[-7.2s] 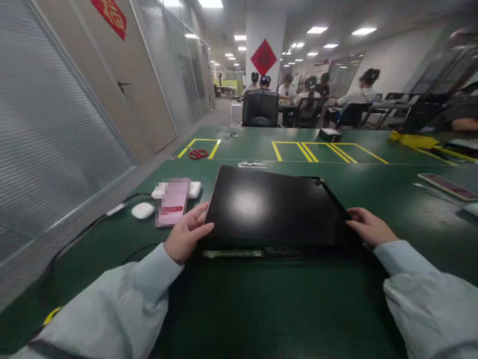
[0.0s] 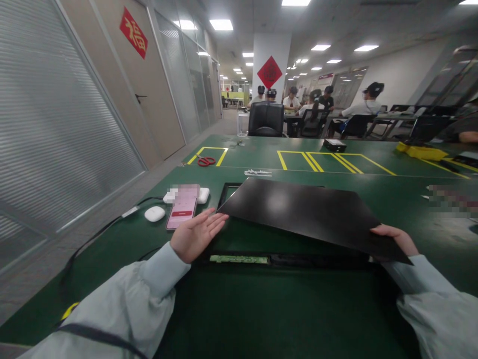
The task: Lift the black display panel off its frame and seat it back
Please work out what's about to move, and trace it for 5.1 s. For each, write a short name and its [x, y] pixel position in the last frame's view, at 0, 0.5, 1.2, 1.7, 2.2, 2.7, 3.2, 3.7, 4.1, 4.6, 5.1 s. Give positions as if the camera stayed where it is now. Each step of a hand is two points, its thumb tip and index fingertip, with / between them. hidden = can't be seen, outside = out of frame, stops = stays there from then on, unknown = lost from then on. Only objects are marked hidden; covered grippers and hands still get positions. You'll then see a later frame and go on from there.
black display panel: [302, 212] [287, 213] [275, 207] [273, 206] [275, 212] stops
left hand: [211, 217]/[214, 209] [201, 215]/[205, 205] [219, 220]/[223, 202] [217, 218]/[220, 200] [225, 223]/[227, 207] [227, 224]/[231, 212] [229, 225]/[232, 212] [227, 224]/[228, 210] [228, 227]/[228, 211] [233, 230]/[231, 209] [229, 228]/[226, 207]
right hand: [368, 233]/[367, 224] [366, 236]/[359, 217] [375, 212]/[359, 200] [373, 211]/[354, 204] [368, 211]/[358, 208] [366, 212]/[356, 211] [357, 216]/[351, 215] [352, 219]/[348, 216] [351, 220]/[346, 216] stops

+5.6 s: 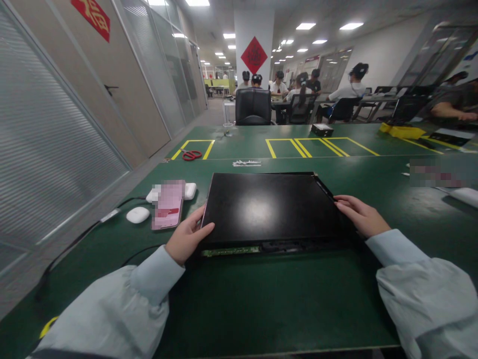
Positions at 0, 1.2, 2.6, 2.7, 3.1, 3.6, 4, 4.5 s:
left hand: [218, 224]/[216, 202] [216, 228]/[214, 212] [216, 225]/[211, 200] [215, 227]/[214, 202] [209, 225]/[210, 207] [207, 225]/[207, 208] [206, 226]/[211, 211] [208, 222]/[199, 196]

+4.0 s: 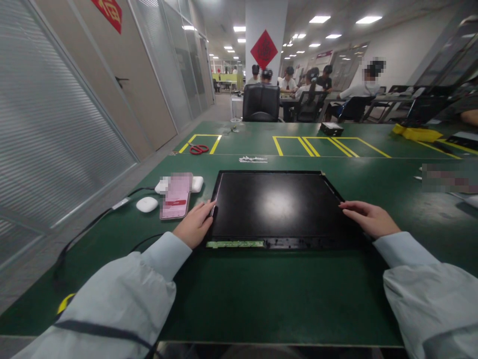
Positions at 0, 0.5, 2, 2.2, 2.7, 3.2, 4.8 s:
left hand: [212, 219]/[217, 204] [214, 214]/[206, 189] [215, 211]/[214, 196] [218, 206]/[222, 197] [212, 206]/[221, 194] [216, 215]/[221, 193] [226, 266]/[237, 220]

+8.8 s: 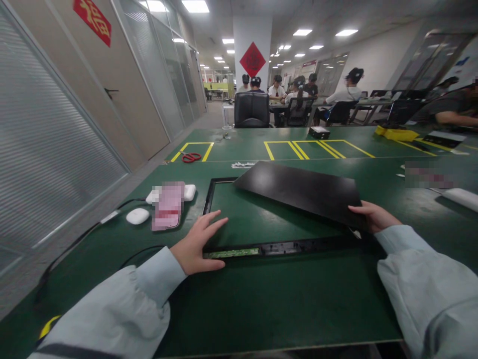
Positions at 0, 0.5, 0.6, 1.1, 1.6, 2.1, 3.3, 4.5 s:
black display panel: [302, 188] [287, 207] [287, 208] [286, 208] [284, 206] [276, 203] [261, 198] [261, 198]
left hand: [221, 263]/[227, 221] [221, 269]/[221, 213] [221, 269]/[222, 214] [221, 270]/[221, 214] [212, 232]/[216, 204] [204, 224]/[197, 201] [193, 228]/[178, 208] [192, 227]/[177, 212]
right hand: [346, 210]/[345, 202] [345, 213]/[341, 204] [345, 211]/[342, 203] [344, 209]/[341, 201] [344, 208]/[340, 199] [347, 206]/[340, 201] [353, 198]/[339, 192] [352, 203]/[338, 195]

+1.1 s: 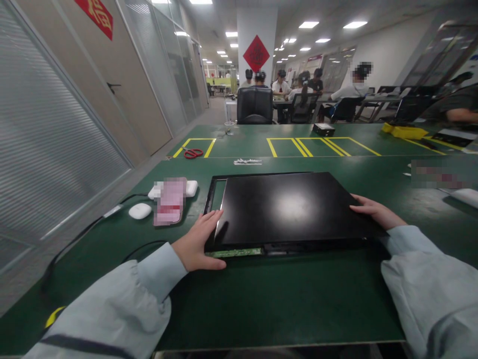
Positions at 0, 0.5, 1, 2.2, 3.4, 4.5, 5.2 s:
black display panel: [288, 205] [286, 204] [279, 200] [264, 195] [263, 195] [269, 202] [270, 205]
left hand: [222, 266]/[222, 211] [213, 228]/[217, 200] [206, 221]/[198, 197] [195, 224]/[179, 204] [193, 223]/[178, 208] [207, 226]/[197, 213] [212, 230]/[209, 221]
right hand: [347, 208]/[345, 199] [348, 207]/[343, 198] [350, 205]/[344, 200] [357, 197]/[343, 191] [356, 202]/[342, 193] [353, 201]/[344, 197] [349, 202]/[343, 195]

